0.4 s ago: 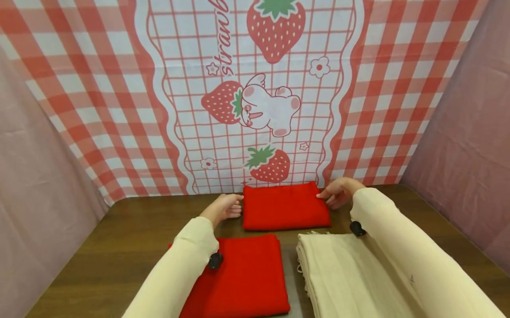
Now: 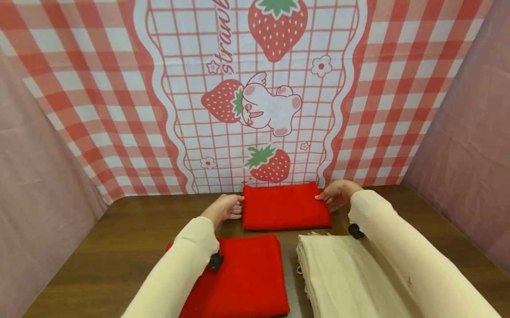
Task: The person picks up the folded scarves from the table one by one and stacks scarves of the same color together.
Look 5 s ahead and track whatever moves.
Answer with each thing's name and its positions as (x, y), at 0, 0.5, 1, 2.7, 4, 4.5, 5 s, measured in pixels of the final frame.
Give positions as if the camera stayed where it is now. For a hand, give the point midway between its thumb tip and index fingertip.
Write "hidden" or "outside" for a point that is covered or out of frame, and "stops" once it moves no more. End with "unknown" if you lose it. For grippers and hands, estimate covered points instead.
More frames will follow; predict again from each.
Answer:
folded red scarf: (285, 208) (285, 208) (285, 207) (284, 207) (269, 201) (260, 204) (256, 208)
left hand: (247, 200) (246, 202) (251, 203) (254, 197) (238, 192) (228, 193) (223, 195)
right hand: (321, 199) (323, 200) (322, 201) (319, 193) (309, 184) (303, 185) (301, 189)

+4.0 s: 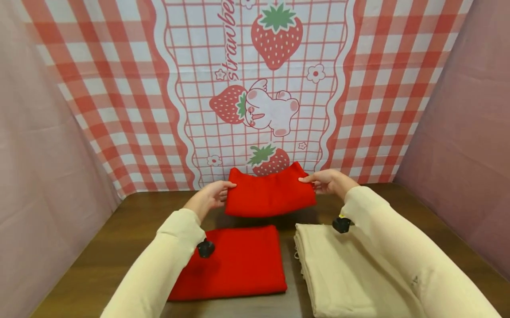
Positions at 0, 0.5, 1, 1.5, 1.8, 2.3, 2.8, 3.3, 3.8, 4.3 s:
folded red scarf: (269, 193) (261, 195) (258, 198) (256, 201) (255, 202) (251, 202) (242, 201) (231, 207) (226, 222) (225, 239)
left hand: (242, 186) (232, 187) (228, 188) (225, 190) (223, 190) (219, 188) (208, 188) (197, 193) (190, 208) (189, 224)
right hand: (306, 180) (300, 181) (298, 183) (298, 185) (298, 186) (295, 185) (286, 185) (275, 190) (271, 204) (271, 221)

